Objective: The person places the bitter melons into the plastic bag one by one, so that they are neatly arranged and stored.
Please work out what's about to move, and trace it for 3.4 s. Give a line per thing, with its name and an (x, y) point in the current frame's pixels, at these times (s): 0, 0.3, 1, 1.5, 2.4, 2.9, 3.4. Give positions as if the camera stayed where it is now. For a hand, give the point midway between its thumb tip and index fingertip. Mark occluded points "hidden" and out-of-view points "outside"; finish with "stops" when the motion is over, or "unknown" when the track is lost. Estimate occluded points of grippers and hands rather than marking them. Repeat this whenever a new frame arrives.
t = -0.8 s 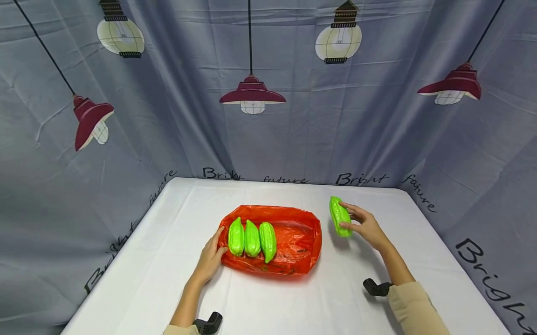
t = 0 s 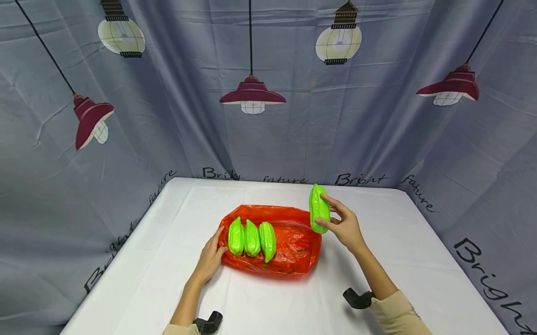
green bitter melon: (319, 208) (309, 212) (288, 231) (285, 237) (283, 243) stops
right hand: (325, 209) (314, 212) (290, 229) (286, 234) stops

